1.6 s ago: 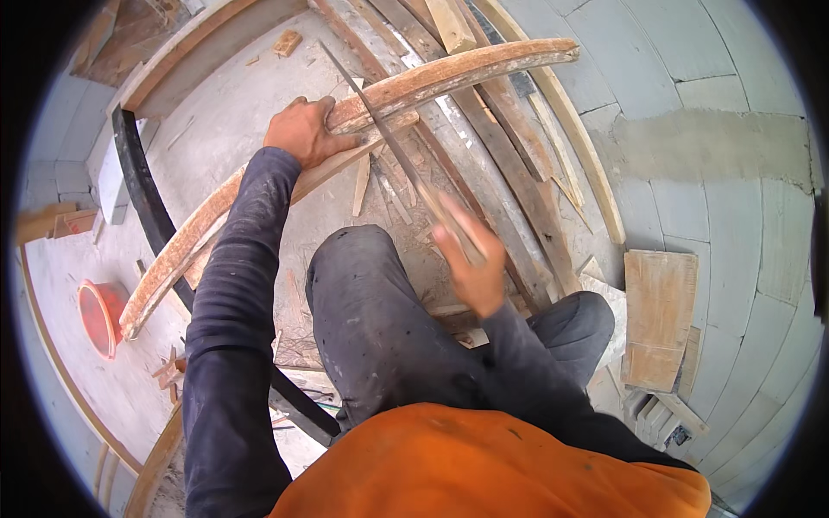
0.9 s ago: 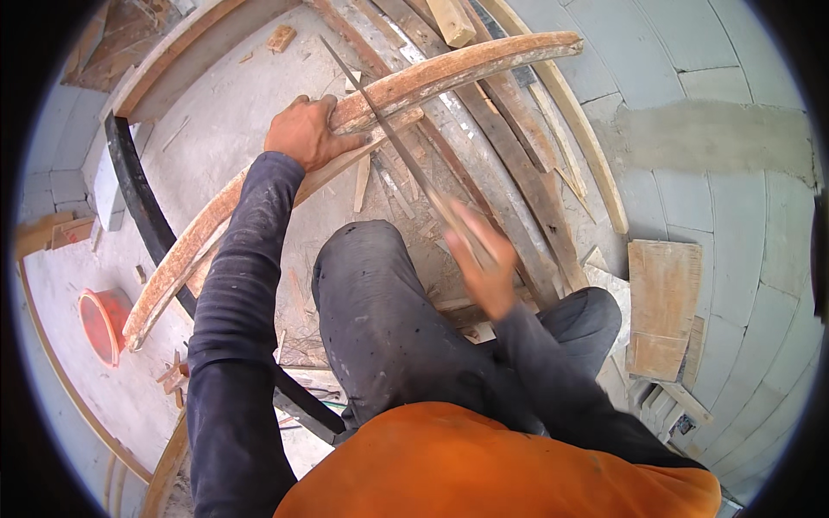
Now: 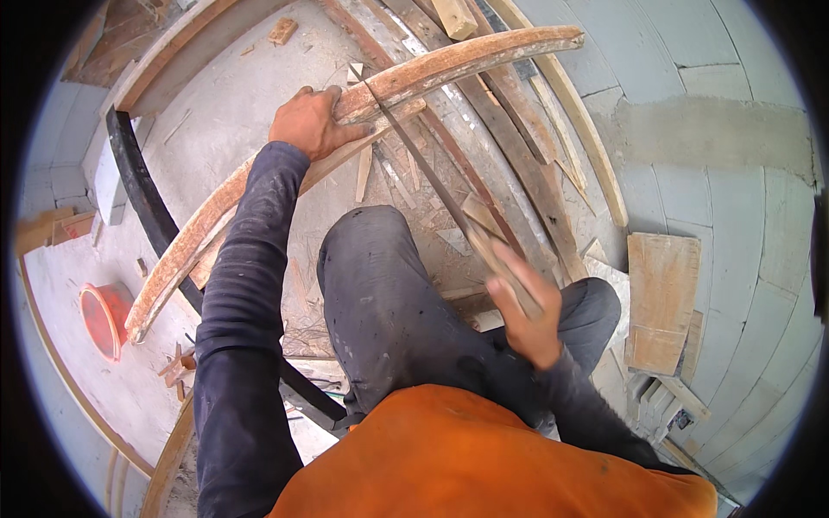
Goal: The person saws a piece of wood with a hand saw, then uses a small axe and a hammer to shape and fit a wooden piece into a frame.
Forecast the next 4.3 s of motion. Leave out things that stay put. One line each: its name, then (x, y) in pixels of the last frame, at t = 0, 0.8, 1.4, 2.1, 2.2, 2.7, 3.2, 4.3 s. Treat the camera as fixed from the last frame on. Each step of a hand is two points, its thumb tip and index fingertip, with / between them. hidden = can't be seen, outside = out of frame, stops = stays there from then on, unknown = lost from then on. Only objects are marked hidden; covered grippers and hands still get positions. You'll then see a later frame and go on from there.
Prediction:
hand saw with wooden handle: (444, 194) (409, 129) (445, 200) (409, 139) (404, 97) (398, 91) (397, 98) (424, 166)
short wooden beam piece: (477, 53) (494, 60) (481, 58) (437, 89) (464, 83) (490, 74) (509, 72) (496, 76)
right hand: (476, 249)/(480, 211) (434, 189)/(444, 155) (480, 277)/(488, 242) (446, 215)/(451, 181) (423, 155)/(430, 125) (421, 151)/(427, 124) (422, 152)/(430, 120) (450, 237)/(458, 201)

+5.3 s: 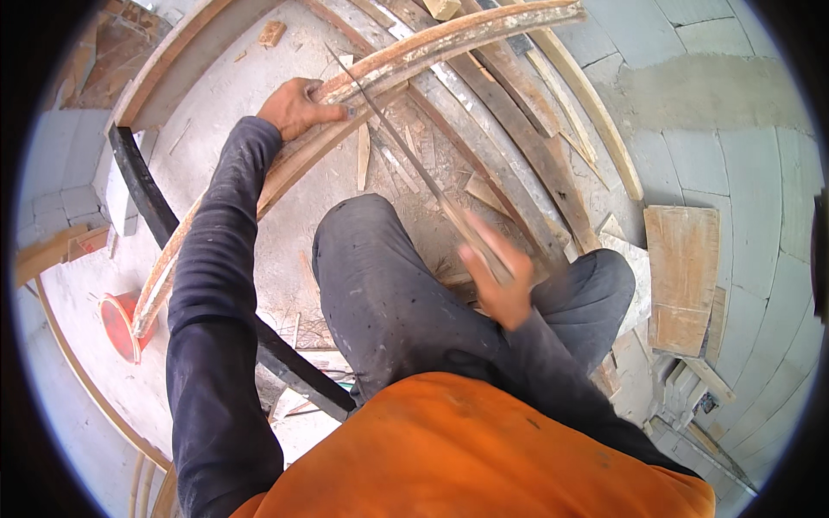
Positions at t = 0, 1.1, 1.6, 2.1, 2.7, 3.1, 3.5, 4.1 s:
hand saw with wooden handle: (418, 168) (436, 194) (431, 195) (420, 172) (544, 149) (664, 252) (634, 251) (717, 222)
short wooden beam piece: (466, 31) (471, 38) (463, 33) (474, 45) (492, 66) (492, 66) (512, 65) hidden
long weathered wooden beam: (198, 207) (207, 204) (201, 212) (209, 226) (170, 245) (181, 278) (307, 299) (307, 299)
left hand: (338, 114)/(320, 97) (346, 120)/(325, 100) (346, 117)/(325, 101) (350, 122)/(326, 102) (319, 84)/(283, 67) (364, 59)/(353, 46) (396, 18)/(388, 33) unknown
right hand: (454, 236)/(459, 201) (473, 254)/(477, 217) (472, 261)/(478, 222) (466, 251)/(471, 215) (605, 284)/(605, 239) (671, 307)/(678, 291) (651, 319)/(653, 303) (712, 338)/(721, 308)

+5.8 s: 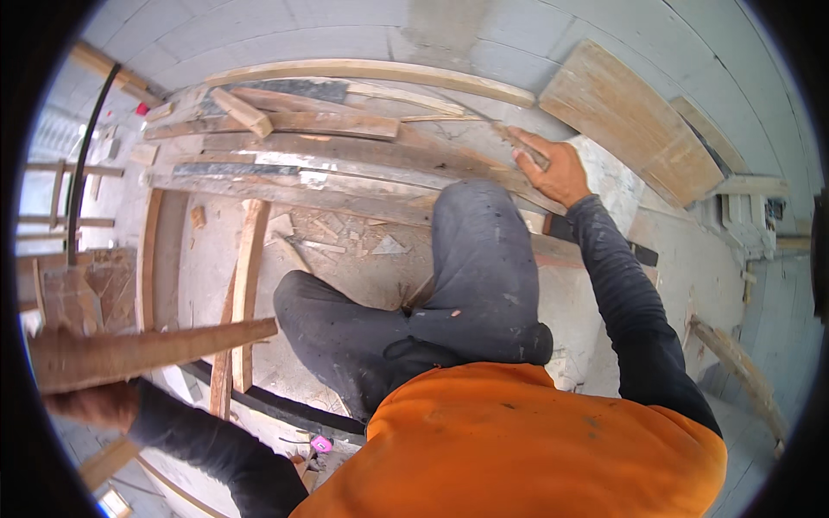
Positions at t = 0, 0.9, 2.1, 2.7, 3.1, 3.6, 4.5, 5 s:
hand saw with wooden handle: (508, 136) (524, 164) stops
short wooden beam piece: (149, 350) (182, 147) outside outside (783, 385) (680, 454) hidden hidden
right hand: (513, 157)/(510, 131) (487, 123)/(473, 84) (600, 343)/(608, 71) (624, 390)/(529, 326) unknown

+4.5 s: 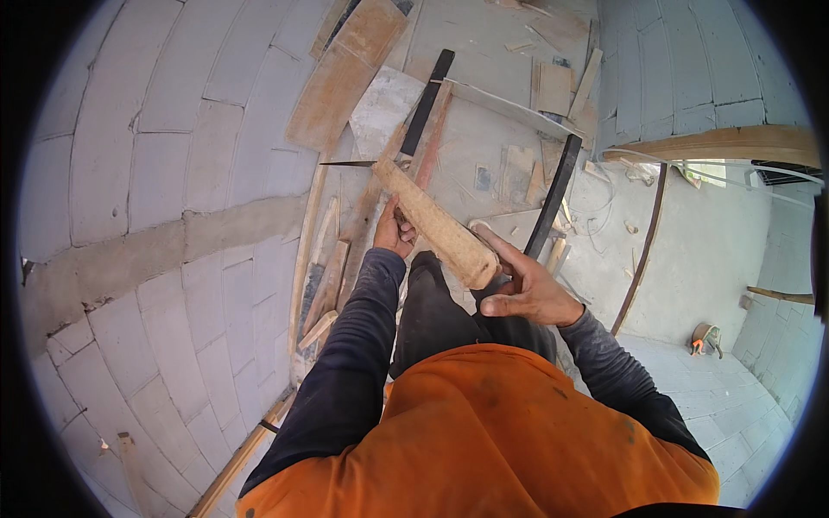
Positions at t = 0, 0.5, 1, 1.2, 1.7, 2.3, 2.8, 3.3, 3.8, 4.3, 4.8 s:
short wooden beam piece: (434, 223) (405, 222) (455, 229) (476, 232) (474, 230) (464, 235) (465, 236) (465, 240) (461, 240) (474, 183) (501, 131)
left hand: (394, 195)/(403, 202) (387, 196)/(406, 191) (423, 227)/(430, 232) (428, 216)/(435, 218) (439, 217)/(441, 221) (427, 222)/(431, 225) (422, 221)/(428, 226) (425, 228)/(429, 232) (425, 229)/(429, 231) (436, 169)/(438, 171) (472, 114)/(472, 120)
right hand: (485, 291)/(478, 233) (410, 289)/(416, 221) (525, 259)/(521, 256) (546, 265)/(540, 263) (536, 251)/(529, 253) (522, 247)/(514, 252) (516, 247)/(509, 252) (520, 251)/(513, 255) (520, 255)/(515, 259) (545, 213)/(537, 214) (562, 161)/(554, 163)

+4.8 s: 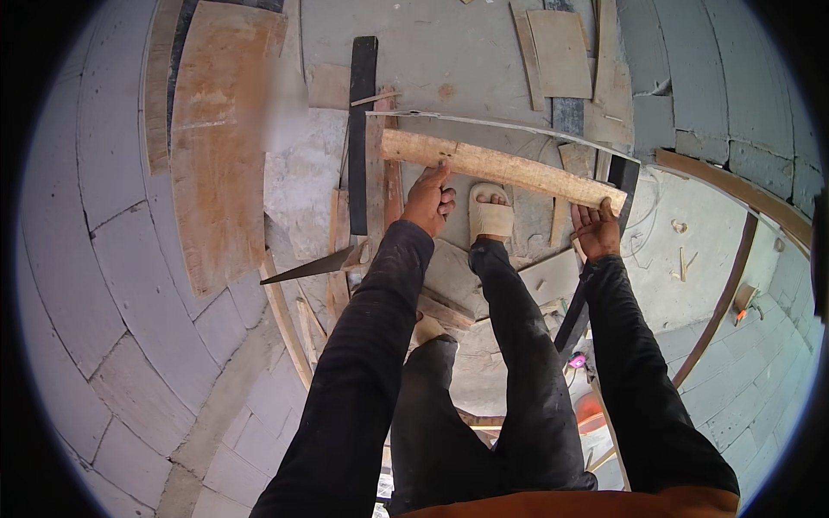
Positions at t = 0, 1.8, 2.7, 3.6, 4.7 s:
short wooden beam piece: (503, 168) (489, 335) (481, 328) (491, 401) (460, 401)
bunch of metal nails: hidden hidden (421, 348) (433, 398) hidden
left hand: (446, 164)/(448, 163) (443, 338)/(447, 335) (416, 327)/(427, 323) (452, 376)/(451, 366) (460, 407)/(460, 396)
right hand: (609, 198)/(593, 194) (571, 350)/(562, 341) (546, 334)/(537, 331) (527, 434)/(543, 420) (446, 403)/(448, 407)

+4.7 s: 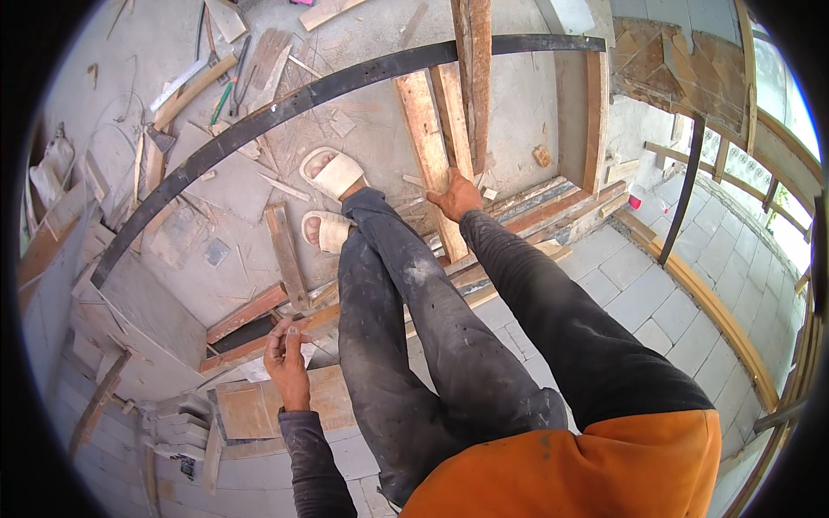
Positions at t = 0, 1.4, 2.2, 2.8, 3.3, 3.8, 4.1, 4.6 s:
short wooden beam piece: (433, 162) (433, 163) (352, 185) (142, 267) (179, 180) (190, 28) (363, 140) (409, 199)
bunch of metal nails: hidden hidden (326, 387) hidden hidden (183, 334) (175, 302) (159, 252)
left hand: (294, 330)/(292, 320) (285, 336)/(283, 327) (300, 369)/(303, 351) (228, 362)/(232, 346) (198, 333)/(196, 320) (161, 319)/(162, 293) (153, 278)/(161, 259) (153, 224)/(160, 219)
right hand: (427, 198)/(451, 176) (430, 194)/(456, 170) (397, 219)/(387, 159) (182, 274)/(189, 207) (199, 205)/(226, 165) (220, 77)/(245, 38) (374, 168)/(381, 135) (414, 223)/(430, 197)

